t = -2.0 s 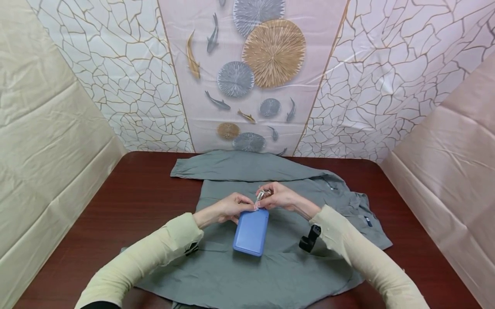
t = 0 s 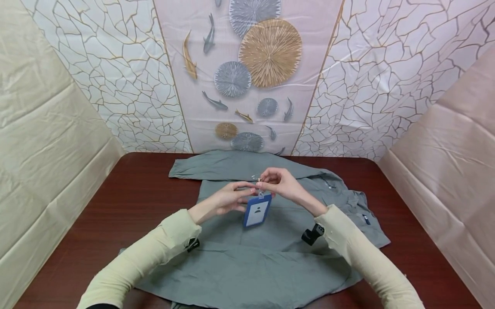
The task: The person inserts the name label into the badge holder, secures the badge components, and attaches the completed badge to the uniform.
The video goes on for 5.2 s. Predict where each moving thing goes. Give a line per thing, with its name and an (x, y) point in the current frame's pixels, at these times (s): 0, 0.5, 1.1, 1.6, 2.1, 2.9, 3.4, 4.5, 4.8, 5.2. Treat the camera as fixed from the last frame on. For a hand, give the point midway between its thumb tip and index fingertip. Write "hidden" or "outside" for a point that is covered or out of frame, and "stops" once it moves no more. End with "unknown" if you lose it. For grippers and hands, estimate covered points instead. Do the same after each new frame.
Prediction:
blue badge holder with metal clip: (258, 210) (261, 214) (258, 221) (259, 224) (257, 224) (258, 222) (255, 217) (272, 213) stops
left hand: (261, 188) (258, 178) (257, 182) (256, 185) (256, 184) (263, 183) (271, 183) (299, 196) stops
right hand: (263, 183) (261, 179) (261, 182) (260, 185) (258, 185) (266, 182) (277, 184) (305, 192) (312, 190) (312, 186)

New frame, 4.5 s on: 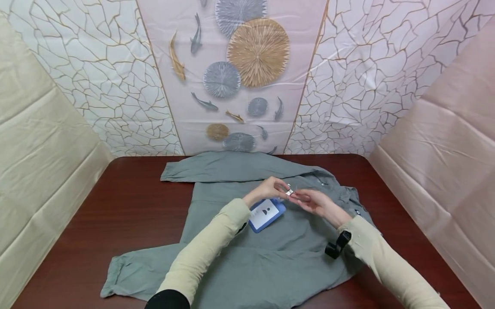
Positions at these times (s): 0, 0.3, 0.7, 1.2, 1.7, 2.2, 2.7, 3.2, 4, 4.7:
blue badge holder with metal clip: (266, 213) (267, 213) (268, 210) (269, 202) (274, 202) (276, 203) stops

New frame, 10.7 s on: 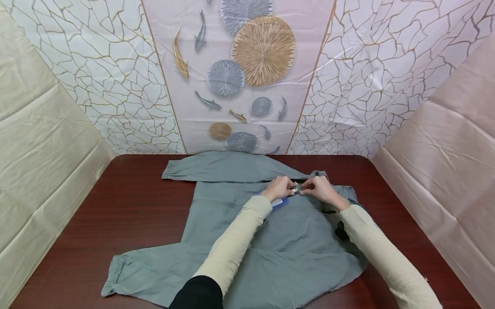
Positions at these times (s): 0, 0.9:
blue badge holder with metal clip: (277, 203) (263, 192)

